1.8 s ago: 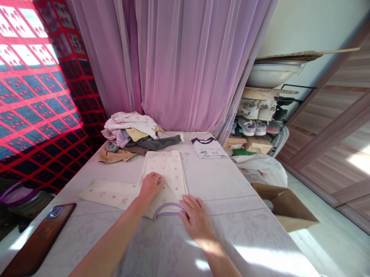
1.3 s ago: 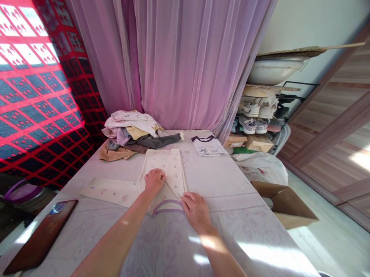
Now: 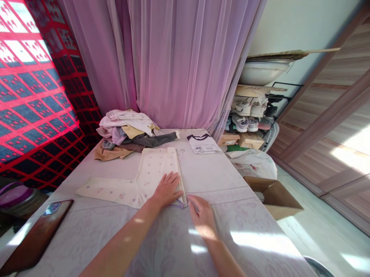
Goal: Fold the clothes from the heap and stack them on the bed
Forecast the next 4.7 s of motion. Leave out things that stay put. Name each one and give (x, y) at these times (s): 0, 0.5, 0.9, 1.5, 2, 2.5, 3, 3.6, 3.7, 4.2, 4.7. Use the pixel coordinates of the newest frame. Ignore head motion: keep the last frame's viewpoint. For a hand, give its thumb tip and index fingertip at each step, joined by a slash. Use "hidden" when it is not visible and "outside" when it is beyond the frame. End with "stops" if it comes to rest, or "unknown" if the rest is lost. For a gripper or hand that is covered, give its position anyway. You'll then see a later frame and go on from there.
cream shirt with purple collar: (157, 174) (158, 174) (157, 178) (153, 181) (147, 183) (151, 185) (164, 185) (167, 181) stops
left hand: (183, 193)/(181, 178) (184, 197)/(182, 183) (135, 198)/(136, 188) (101, 196)/(101, 193) (110, 196)/(108, 191) (106, 196)/(108, 189) (141, 183)/(143, 176) (158, 200)/(164, 193) (146, 205)/(150, 191) (151, 204)/(157, 196) (147, 205)/(156, 196)
right hand: (191, 201)/(186, 198) (190, 203)/(184, 202) (191, 203)/(185, 202) (177, 174)/(172, 173) (140, 160)/(146, 158) (146, 157)/(147, 158) (160, 157)/(159, 157) (162, 152)/(163, 148) (162, 153)/(161, 146) (164, 151)/(162, 149) (157, 149)/(156, 147)

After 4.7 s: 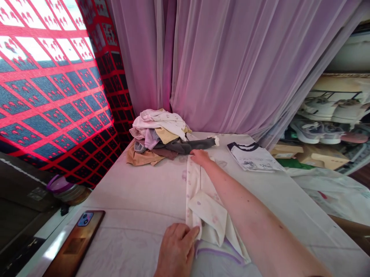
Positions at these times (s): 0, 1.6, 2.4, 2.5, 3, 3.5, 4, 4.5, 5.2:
left hand: (187, 240)/(199, 229) (184, 241)/(194, 234) (195, 179)/(196, 178) (197, 173)/(196, 172) (196, 165)/(193, 166) (202, 176)/(200, 167) (205, 199)/(202, 184) (207, 215)/(203, 195) (195, 217)/(187, 193)
right hand: (191, 156)/(189, 154) (249, 203)/(247, 199) (263, 211)/(254, 208) (262, 210)/(253, 207) (267, 210)/(260, 210) (272, 208)/(263, 208) (272, 207)/(262, 204) (260, 203)/(258, 196) (204, 161)/(206, 165)

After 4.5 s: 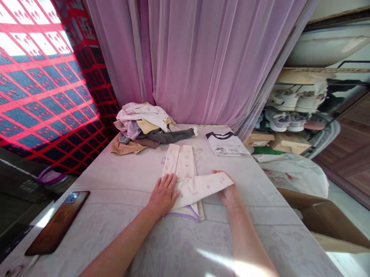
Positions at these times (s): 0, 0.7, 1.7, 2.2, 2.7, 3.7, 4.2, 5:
cream shirt with purple collar: (183, 185) (180, 184) (180, 185) (178, 188) (178, 180) (176, 182) (176, 180) (179, 178)
left hand: (178, 192)/(177, 177) (166, 193)/(160, 174) (173, 196)/(176, 191) (147, 180)/(152, 187) (144, 178)/(149, 184) (156, 185)/(161, 181) (155, 205)/(166, 189) (157, 211)/(168, 205)
right hand: (217, 178)/(218, 174) (180, 149)/(182, 152) (167, 162)/(169, 155) (163, 172)/(166, 162) (161, 182)/(164, 171) (166, 208)/(160, 205) (180, 211)/(174, 203) (198, 207)/(194, 203)

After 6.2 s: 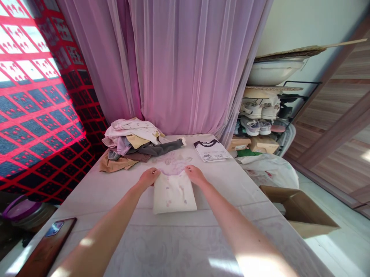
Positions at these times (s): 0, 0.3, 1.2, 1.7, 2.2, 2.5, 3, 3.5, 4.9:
cream shirt with purple collar: (174, 192) (173, 192) (174, 196) (173, 190) (173, 197) (173, 194) (173, 194) (177, 193) (213, 130)
left hand: (160, 172)/(160, 175) (159, 169)/(158, 170) (160, 206)/(154, 193) (172, 202)/(172, 190) (155, 201)/(156, 197) (159, 204)/(156, 204) (162, 202)/(158, 203) (168, 195)/(168, 194) (142, 196)/(142, 190)
right hand: (185, 169)/(184, 170) (184, 173)/(184, 167) (192, 201)/(193, 193) (176, 203)/(174, 191) (185, 210)/(182, 197) (176, 223)/(171, 208) (179, 214)/(171, 208) (185, 213)/(181, 218) (220, 133)/(219, 135)

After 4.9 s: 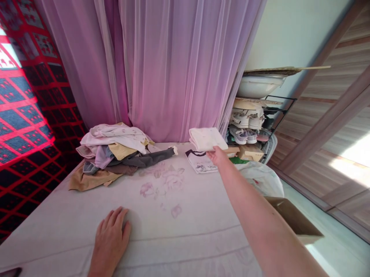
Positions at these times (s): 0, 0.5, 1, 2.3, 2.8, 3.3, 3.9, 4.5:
cream shirt with purple collar: (207, 139) hidden hidden (208, 158) (207, 157) (211, 163) stops
left hand: (125, 221)/(126, 211) (126, 222)/(125, 212) (126, 221)/(126, 211) (125, 221)/(125, 211) (126, 221)/(125, 212) (126, 221)/(127, 211) (121, 218)/(125, 208) (104, 148)/(104, 144)

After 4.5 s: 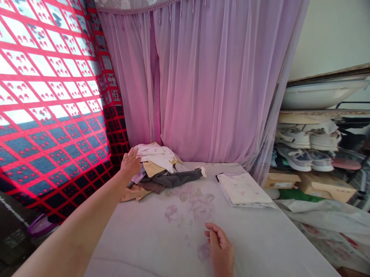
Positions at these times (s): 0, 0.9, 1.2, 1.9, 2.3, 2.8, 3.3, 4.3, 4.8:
pale pink patterned shirt: (155, 155) (187, 211) (187, 211) (179, 232) (177, 230) (163, 211) (172, 221) (158, 240) (107, 218)
left hand: (140, 164)/(141, 161) (161, 238)/(164, 242) (161, 233)/(159, 224) outside/(149, 275) outside/(138, 276) (103, 202)/(110, 195) (96, 172)/(107, 167) (107, 160)/(101, 161) (99, 128)/(105, 128)
right hand: (211, 230)/(206, 226) (219, 228)/(216, 222) (218, 228)/(214, 223) (209, 230)/(203, 220) (185, 248)/(178, 244) (198, 179)/(206, 180) (231, 184)/(233, 187) (221, 200)/(224, 207) outside

